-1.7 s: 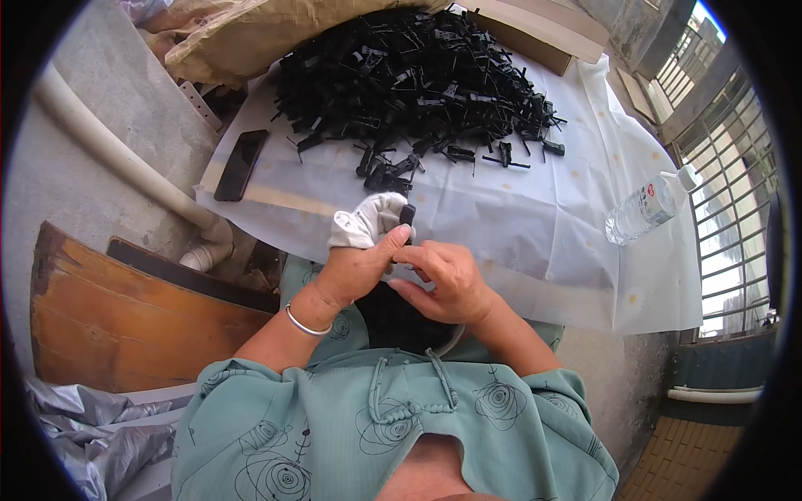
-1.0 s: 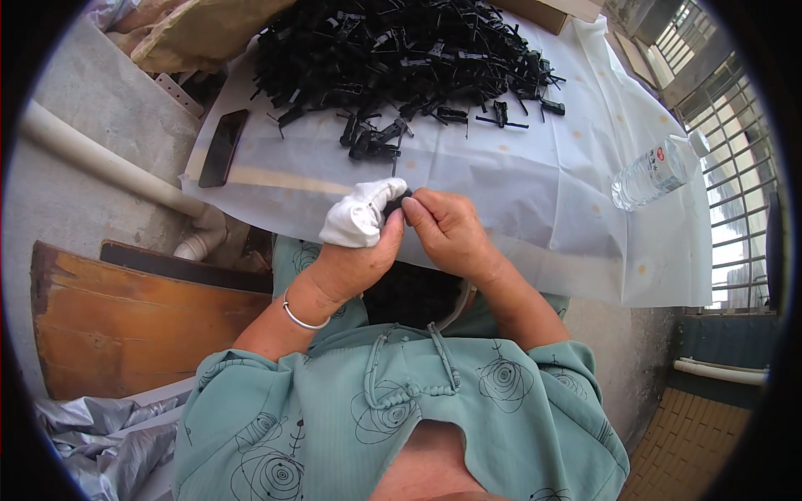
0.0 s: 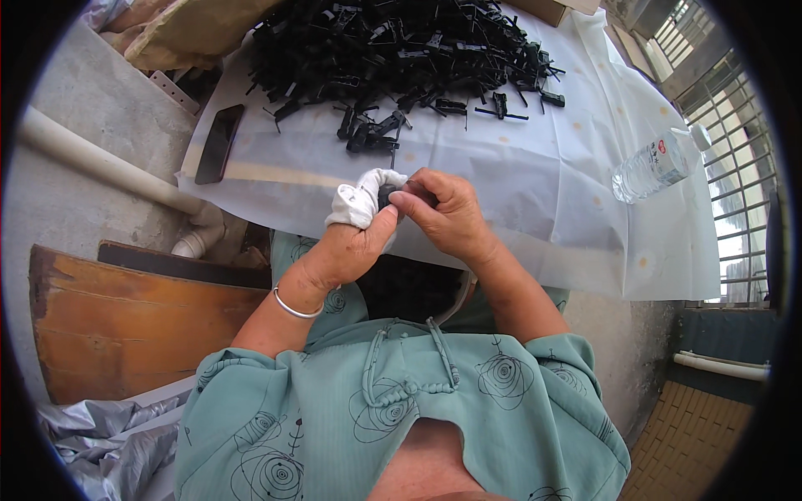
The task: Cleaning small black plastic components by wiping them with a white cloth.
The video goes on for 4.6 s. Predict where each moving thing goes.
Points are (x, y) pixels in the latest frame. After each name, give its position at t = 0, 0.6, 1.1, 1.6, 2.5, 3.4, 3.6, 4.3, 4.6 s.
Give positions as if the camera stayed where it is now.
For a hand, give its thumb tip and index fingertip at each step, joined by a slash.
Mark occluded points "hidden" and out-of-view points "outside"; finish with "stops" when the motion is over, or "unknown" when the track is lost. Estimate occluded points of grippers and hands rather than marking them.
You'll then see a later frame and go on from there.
small black plastic component: (388, 197) (376, 209) hidden hidden hidden hidden hidden hidden hidden
small black plastic component: (381, 144) (381, 144) (381, 156) (385, 180) (381, 192) (362, 179) (352, 176) (369, 189) hidden
left hand: (393, 210)/(403, 187) (385, 220)/(386, 190) (367, 174)/(362, 155) (379, 184)/(382, 162) (389, 203)/(385, 181) (371, 189)/(366, 162) (367, 187)/(368, 161) (375, 201)/(379, 183) (377, 222)/(379, 187)
right hand: (398, 196)/(405, 196) (388, 203)/(393, 216) (417, 175)/(411, 169) (399, 190)/(403, 179) (390, 189)/(399, 208) (395, 199)/(400, 204) (396, 205)/(398, 200) (375, 199)/(381, 212) (401, 149)/(416, 163)

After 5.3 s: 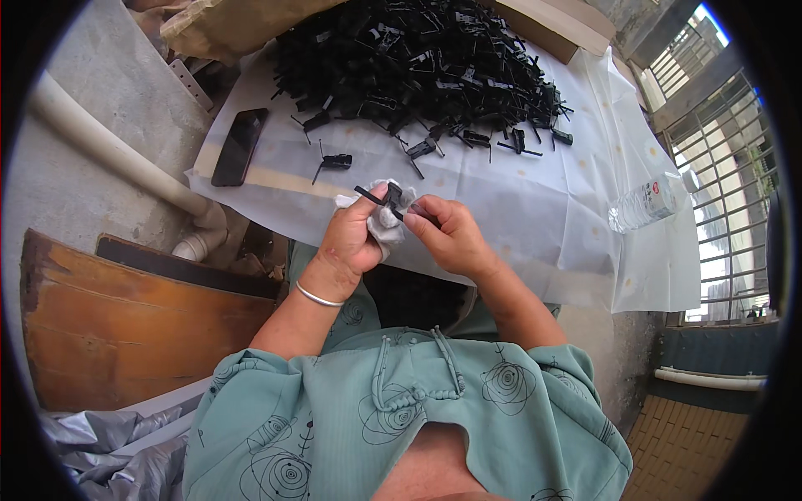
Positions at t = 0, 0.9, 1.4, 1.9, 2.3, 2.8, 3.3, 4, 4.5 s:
small black plastic component: (391, 198) (395, 204) (397, 211) (377, 198) (395, 214) (388, 215) hidden hidden hidden
small black plastic component: (421, 148) (421, 148) (421, 148) (421, 148) (421, 148) (421, 148) (397, 169) (396, 205) (392, 205)
left hand: (377, 184)/(388, 183) (399, 216)/(396, 189) (401, 221)/(400, 190) (385, 206)/(384, 181) (398, 225)/(409, 202) (397, 227)/(402, 203) (368, 197)/(382, 194) (396, 219)/(397, 194) (396, 220)/(393, 191)
right hand: (408, 217)/(417, 221) (409, 211)/(419, 220) (402, 208)/(404, 227) (409, 228)/(406, 221) (403, 216)/(411, 208) (400, 213)/(407, 229) (416, 198)/(423, 192) (404, 213)/(409, 225) (408, 209)/(404, 217)

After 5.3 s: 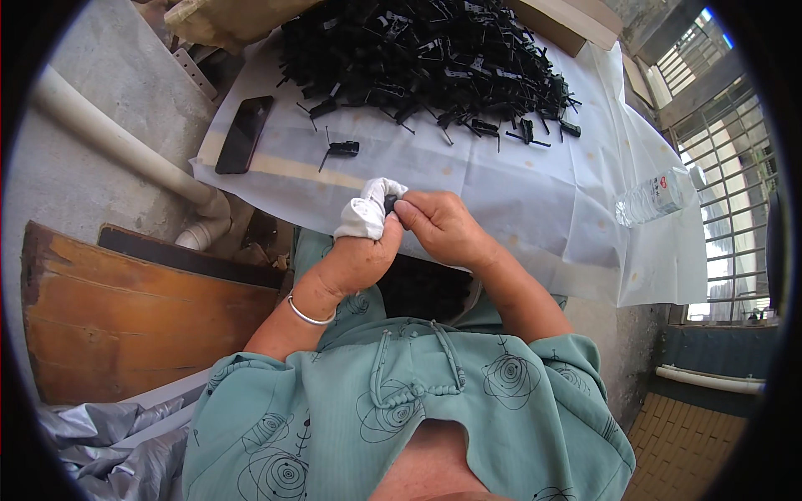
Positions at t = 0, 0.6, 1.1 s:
small black plastic component: (343, 148) (348, 148) (410, 171)
left hand: (394, 211)/(402, 191) (345, 195)/(348, 170) (402, 178)/(405, 163)
right hand: (396, 207)/(402, 217) (362, 158)/(367, 142) (406, 211)/(406, 187)

